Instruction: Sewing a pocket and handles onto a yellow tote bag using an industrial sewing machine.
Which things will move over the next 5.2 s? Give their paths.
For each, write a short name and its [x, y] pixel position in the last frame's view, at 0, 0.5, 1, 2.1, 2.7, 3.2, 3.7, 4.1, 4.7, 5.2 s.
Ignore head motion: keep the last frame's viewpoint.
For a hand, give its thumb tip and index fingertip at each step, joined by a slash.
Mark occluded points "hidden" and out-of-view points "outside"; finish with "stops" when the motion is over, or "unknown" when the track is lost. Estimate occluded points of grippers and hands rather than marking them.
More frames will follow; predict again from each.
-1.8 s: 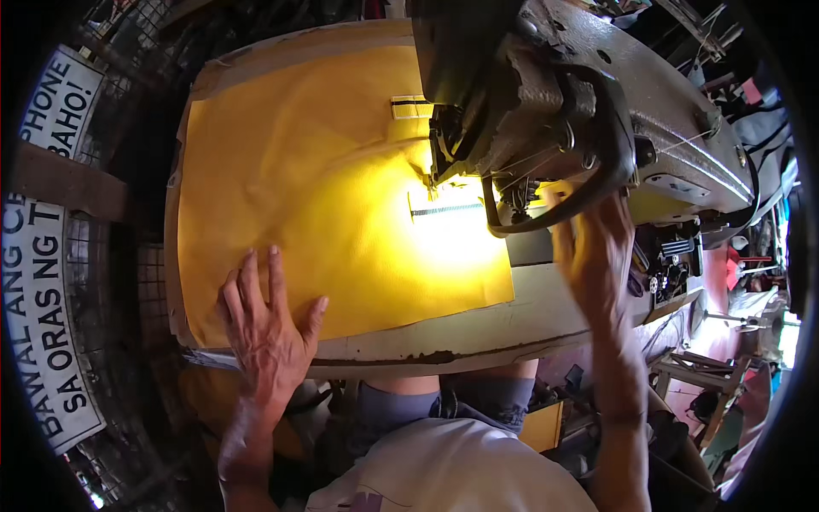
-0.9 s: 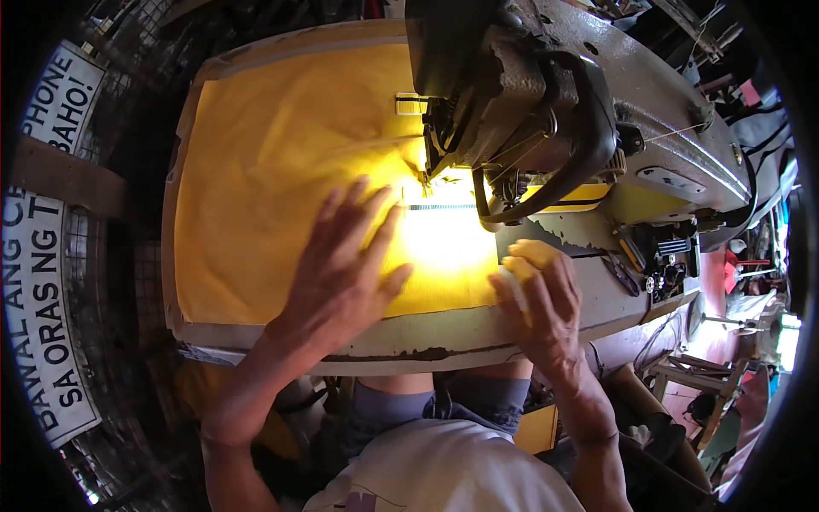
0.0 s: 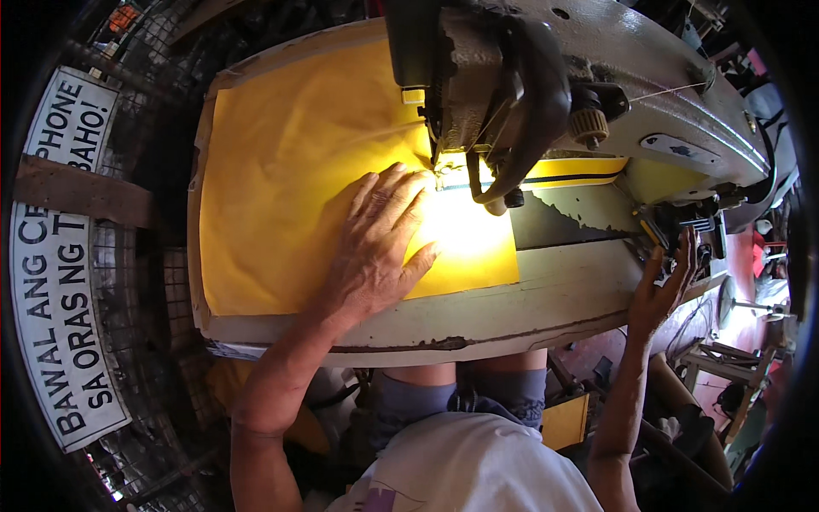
yellow tote bag panel with striped handle: [346, 183] [343, 183] [341, 183] [340, 167] [334, 160] [330, 164] [343, 161] [326, 171] [293, 253] [301, 274]
left hand: [434, 245]/[430, 186] [434, 251]/[427, 193] [437, 251]/[426, 198] [433, 243]/[423, 182] [432, 235]/[424, 179] [433, 237]/[423, 180] [417, 185]/[425, 132] [428, 187]/[426, 128] [316, 206]/[271, 186] [287, 211]/[289, 200]

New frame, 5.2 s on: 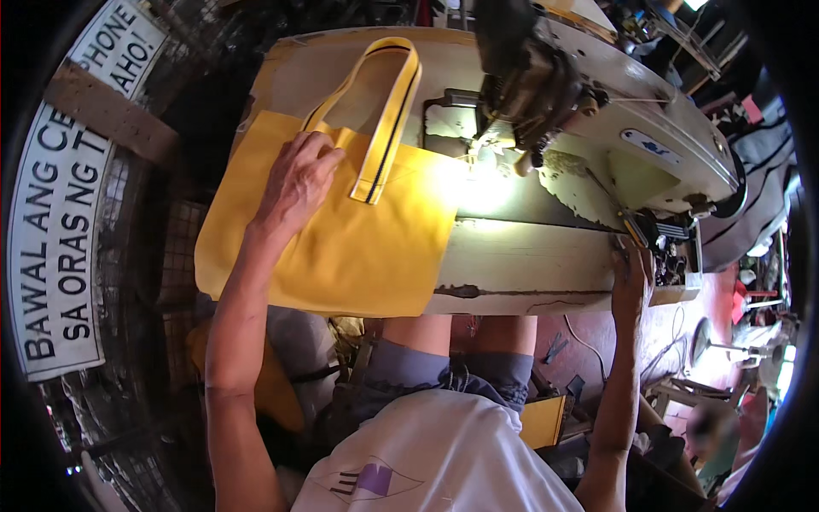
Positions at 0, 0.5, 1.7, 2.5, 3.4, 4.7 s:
yellow tote bag panel with striped handle: [330, 224] [317, 224] [334, 220] [333, 207] [328, 211] [358, 227]
dark thread snips: [619, 248] [346, 175] [430, 193] [470, 215] [540, 232] [598, 238]
left hand: [332, 164]/[335, 156] [324, 168]/[326, 156] [351, 155]/[346, 159] [403, 203]/[388, 186] [365, 166]/[365, 158] [450, 190]/[455, 161]
right hand: [619, 257]/[627, 237] [354, 188]/[370, 176] [420, 205]/[439, 198] [458, 226]/[473, 214] [528, 223]/[540, 212] [589, 230]/[604, 223]

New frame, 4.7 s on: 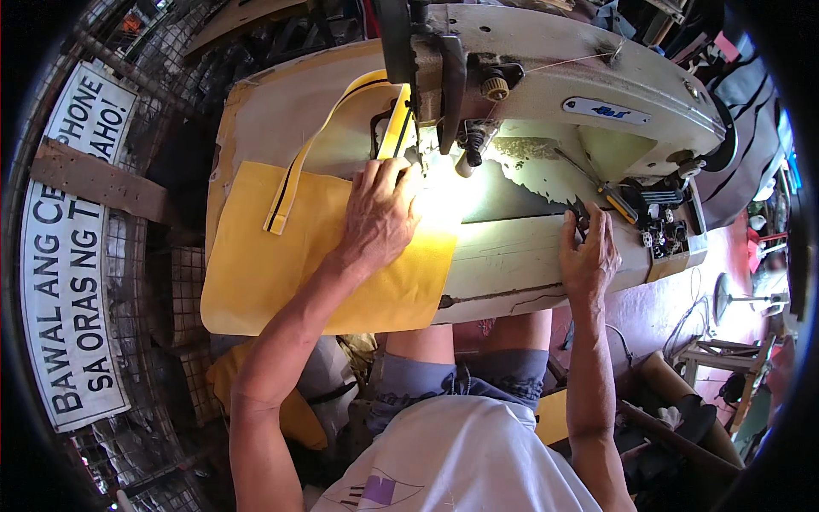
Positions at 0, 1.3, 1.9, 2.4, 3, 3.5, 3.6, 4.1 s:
yellow tote bag panel with striped handle: [333, 253] [341, 258] [381, 238] [382, 244] [378, 261] [386, 247] [385, 243] [373, 229]
left hand: [416, 201]/[416, 171] [410, 207]/[404, 160] [381, 208]/[375, 170] [385, 223]/[376, 179] [391, 233]/[400, 195] [395, 186]/[401, 145] [395, 182]/[398, 140] [390, 185]/[379, 133]
right hand: [574, 215]/[588, 204] [544, 241]/[553, 213] [465, 239]/[474, 202] [474, 251]/[481, 214] [459, 374]/[459, 358] [513, 326]/[533, 285] [512, 324]/[538, 283] [481, 257]/[489, 218]

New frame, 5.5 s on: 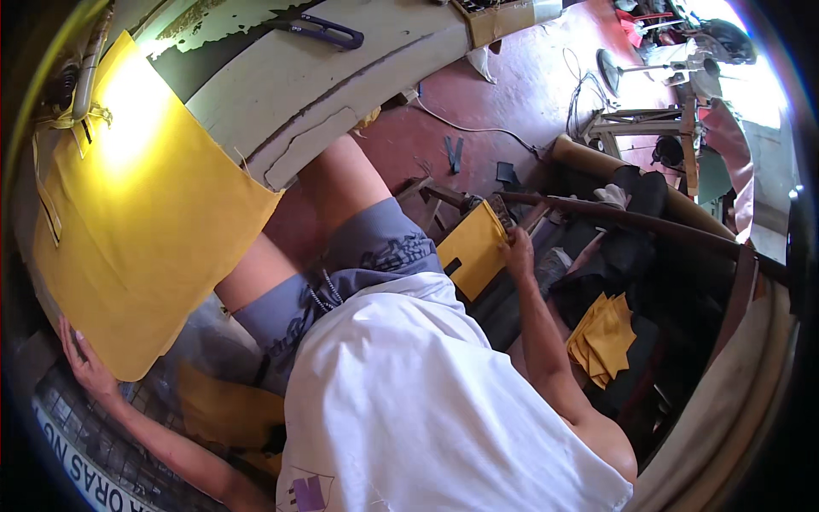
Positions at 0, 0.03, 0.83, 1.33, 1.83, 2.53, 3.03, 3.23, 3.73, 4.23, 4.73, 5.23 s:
yellow fabric pocket piece: [472, 250] [472, 250] [156, 224] [183, 219] [160, 198] [172, 195] [166, 202] [166, 198] [179, 189] [176, 188] [154, 195] [151, 195]
left hand: [75, 335]/[64, 318] [75, 334]/[64, 317] [98, 370]/[62, 364] [195, 315]/[171, 265] [139, 267]/[131, 256] [132, 250]/[123, 257] [133, 258]/[122, 261] [132, 256]/[122, 259] [145, 256]/[113, 249] [145, 264]/[124, 241] [174, 237]/[157, 185] [260, 251]/[190, 169]
right hand: [505, 241]/[513, 231] [505, 241]/[511, 231] [244, 172]/[235, 122] [257, 167]/[247, 121] [242, 159]/[229, 136] [227, 138]/[206, 112] [221, 158]/[193, 128] [218, 144]/[198, 112] [238, 126]/[218, 99] [237, 124]/[216, 92] [221, 145]/[194, 132] [202, 141]/[190, 125]

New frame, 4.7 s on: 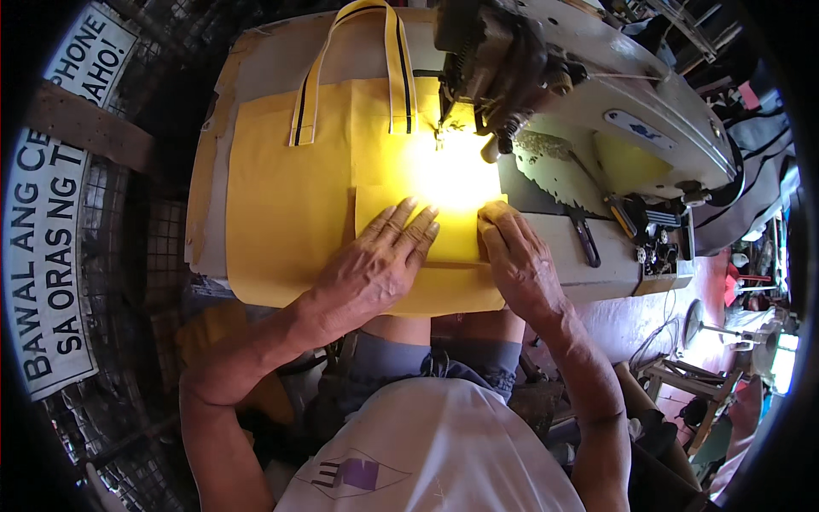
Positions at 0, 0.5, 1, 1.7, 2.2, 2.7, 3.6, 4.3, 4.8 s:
yellow fabric pocket piece: [426, 227] [420, 221] [436, 217] [425, 220] [441, 221] [549, 339] [346, 204] [339, 206] [332, 200]
left hand: [410, 263]/[431, 222] [446, 321]/[461, 239] [378, 313]/[381, 229] [413, 325]/[397, 240] [418, 308]/[401, 238] [502, 307]/[535, 291] [275, 282]/[273, 270] [283, 269]/[281, 261] [288, 257]/[278, 252]
right hand: [493, 248]/[487, 225] [483, 232]/[488, 217] [403, 303]/[400, 245] [467, 301]/[482, 251] [491, 263]/[507, 258] [544, 380]/[554, 386] [307, 283]/[299, 269] [358, 278]/[346, 260] [338, 280]/[310, 256]

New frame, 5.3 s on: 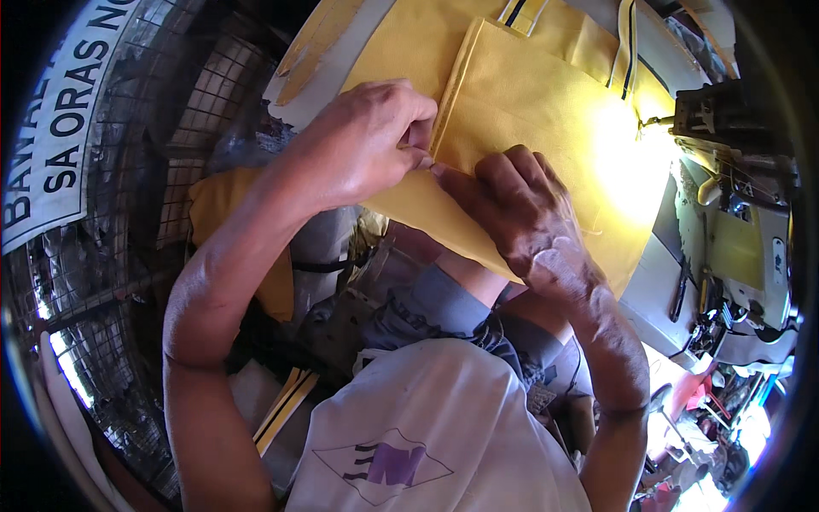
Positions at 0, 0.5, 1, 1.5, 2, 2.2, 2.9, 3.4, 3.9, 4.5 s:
yellow fabric pocket piece: [525, 115] [531, 125] [527, 126] [523, 125] [533, 131] [534, 133] [533, 137] [532, 131] stops
left hand: [421, 156]/[408, 140] [447, 235]/[468, 184] [481, 245]/[471, 179] [496, 264]/[506, 205] [488, 261]/[510, 200] [498, 267]/[523, 207] [499, 268]/[536, 208] [482, 263]/[534, 203] [470, 255]/[489, 199] [459, 251]/[487, 185]
right hand: [472, 230]/[452, 175] [482, 232]/[459, 188] [530, 215]/[539, 171] [526, 208]/[536, 156] [574, 240]/[597, 194] [574, 237]/[595, 195] [573, 237]/[588, 196] [527, 269]/[549, 227] [491, 255]/[516, 204] [487, 255]/[530, 204]

